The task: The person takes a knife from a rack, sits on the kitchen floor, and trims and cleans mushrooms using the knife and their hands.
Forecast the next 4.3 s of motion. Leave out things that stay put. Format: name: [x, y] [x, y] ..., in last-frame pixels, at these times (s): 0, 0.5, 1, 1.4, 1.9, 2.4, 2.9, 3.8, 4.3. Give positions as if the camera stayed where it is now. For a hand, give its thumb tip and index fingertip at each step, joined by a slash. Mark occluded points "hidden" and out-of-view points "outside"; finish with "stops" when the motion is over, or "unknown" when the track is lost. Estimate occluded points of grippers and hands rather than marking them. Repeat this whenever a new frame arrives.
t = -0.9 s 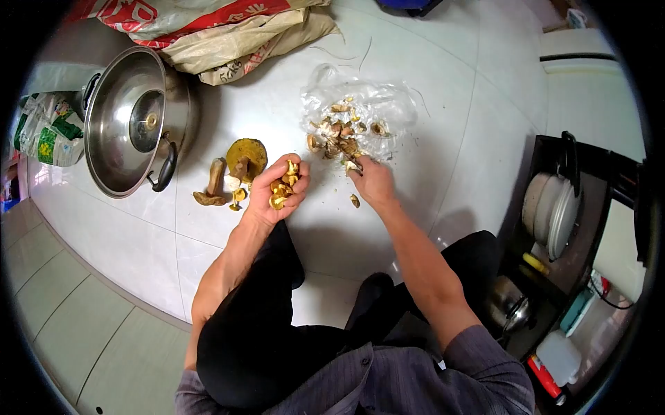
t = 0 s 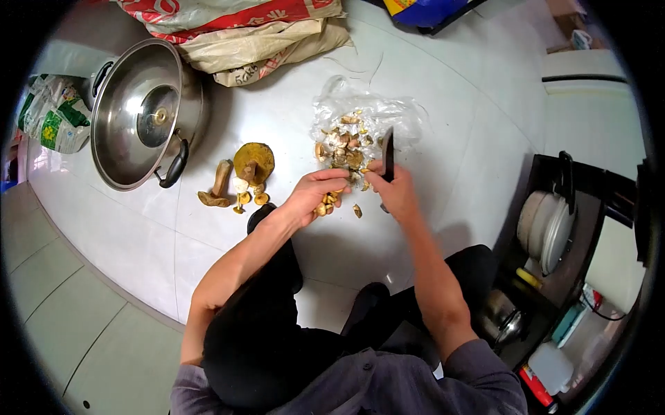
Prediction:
knife with purple handle: [388, 168] [379, 170] [348, 181] [385, 174] [377, 166] [382, 150] [381, 163] [364, 174] [368, 177]
handful of small yellow mushrooms: [328, 202] [330, 197] [328, 198] [329, 202] [322, 216] [313, 214] [316, 204] stops
small yellowish mushroom: [355, 176] [353, 174] [351, 173] [351, 180] [341, 207] [331, 199] hidden hidden hidden
brown-capped mushroom: [354, 160] [354, 160] [354, 160] [354, 160] [354, 160] [354, 160] [361, 161] [336, 173] [341, 178]
left hand: [344, 179]/[349, 175] [345, 173]/[348, 169] [343, 177]/[345, 178] [347, 181]/[346, 180] [337, 201]/[342, 199] [325, 195]/[331, 195] [327, 183]/[329, 183] [327, 175]/[331, 177] [327, 178]/[334, 181]
right hand: [370, 176]/[371, 172] [360, 178]/[362, 171] [355, 187]/[353, 174] [372, 179]/[369, 176] [370, 178]/[373, 174] [367, 154]/[372, 144] [366, 156]/[364, 157] [345, 179]/[343, 170] [349, 185]/[350, 173]

